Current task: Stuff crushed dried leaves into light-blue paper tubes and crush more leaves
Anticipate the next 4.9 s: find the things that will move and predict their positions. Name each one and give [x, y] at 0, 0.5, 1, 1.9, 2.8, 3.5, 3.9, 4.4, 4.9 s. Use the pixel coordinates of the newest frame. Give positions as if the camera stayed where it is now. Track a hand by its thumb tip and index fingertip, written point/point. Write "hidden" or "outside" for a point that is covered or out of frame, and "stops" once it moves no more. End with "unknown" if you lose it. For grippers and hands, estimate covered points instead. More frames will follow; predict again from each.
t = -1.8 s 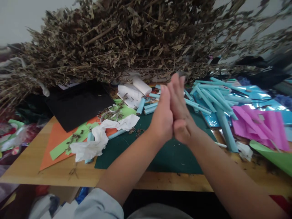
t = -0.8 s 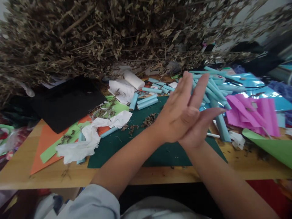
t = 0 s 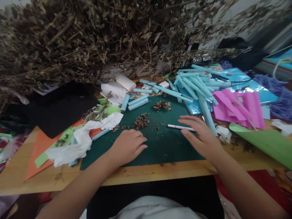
left hand: [147, 146]/[147, 142] [155, 147]/[155, 148] [145, 134]/[145, 137] [129, 123]/[131, 124] [126, 117]/[125, 120] [118, 113]/[118, 115] [114, 112]/[115, 123] [125, 116]/[127, 122] [123, 129]/[127, 123]
right hand: [182, 130]/[177, 123] [160, 128]/[159, 129] [148, 118]/[147, 119] [152, 111]/[145, 105] [163, 140]/[161, 144] [150, 119]/[145, 120] [150, 118]/[146, 119] [147, 116]/[144, 116] [147, 115]/[144, 113]

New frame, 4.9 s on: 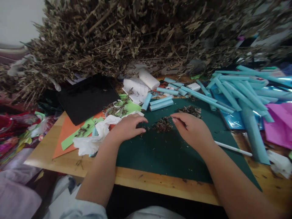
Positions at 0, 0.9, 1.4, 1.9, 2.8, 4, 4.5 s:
left hand: [144, 129]/[148, 123] [155, 125]/[161, 125] [137, 130]/[139, 121] [147, 123]/[146, 124] [218, 92]/[220, 105] unknown
right hand: [175, 120]/[170, 117] [176, 123]/[170, 122] [178, 124]/[173, 125] [177, 124]/[172, 126] [278, 64]/[209, 48] unknown

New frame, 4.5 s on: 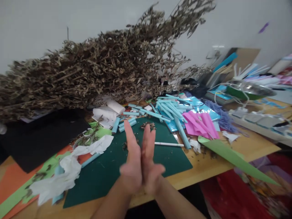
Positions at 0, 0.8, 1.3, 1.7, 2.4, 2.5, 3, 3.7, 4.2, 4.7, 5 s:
pile of crushed dried leaves: [126, 145] [126, 145] [126, 145] [126, 145] [132, 144] [133, 143] [134, 142] [134, 141] [133, 143] [134, 141] [135, 140]

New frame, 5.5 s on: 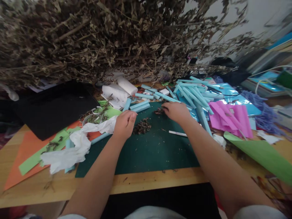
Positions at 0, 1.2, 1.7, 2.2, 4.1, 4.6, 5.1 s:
clump of dried leaves: [161, 110] [138, 124] [139, 125] [144, 137] hidden hidden hidden
left hand: [134, 114]/[138, 116] [139, 114]/[143, 116] [134, 114]/[138, 122] [136, 124]/[135, 110] [193, 147]/[176, 112] [178, 131]/[167, 106] [175, 135]/[166, 111]
right hand: [166, 109]/[163, 105] [143, 131]/[138, 123] [155, 116]/[149, 114] [155, 129]/[140, 112] unknown

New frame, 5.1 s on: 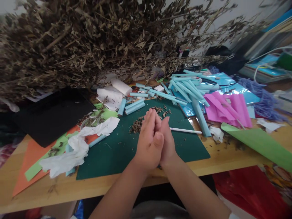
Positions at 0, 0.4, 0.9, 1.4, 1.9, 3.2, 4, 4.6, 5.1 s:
left hand: [160, 133]/[154, 109] [118, 115]/[133, 108] [135, 145]/[134, 136] [133, 125]/[136, 125] [136, 121]/[137, 122] [132, 132]/[133, 129] [134, 124]/[135, 123] [135, 125]/[136, 125] [132, 124]/[136, 122]
right hand: [168, 116]/[149, 108] [159, 111]/[144, 112] [155, 102]/[150, 103] [156, 107]/[152, 106] [149, 111]/[147, 111] [144, 123]/[139, 124] [138, 124]/[136, 124] [140, 123]/[137, 122] [142, 117]/[140, 119]

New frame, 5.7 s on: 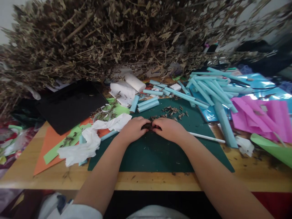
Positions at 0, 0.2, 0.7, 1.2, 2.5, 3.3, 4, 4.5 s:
pile of crushed dried leaves: [151, 125] [155, 126] [158, 126] [158, 126] [152, 123] [158, 125] [170, 129] [170, 129]
left hand: [149, 130]/[153, 124] [149, 129]/[154, 125] [157, 134]/[156, 117] [162, 136]/[161, 117] [157, 124]/[156, 118] [166, 134]/[174, 131] [148, 146]/[156, 111] [151, 128]/[163, 114]
right hand: [158, 129]/[156, 128] [161, 127]/[157, 128] [168, 117]/[164, 114] [178, 109]/[173, 107] [157, 121]/[156, 119] [181, 106]/[160, 100] [173, 152]/[163, 113] [175, 154]/[162, 110]

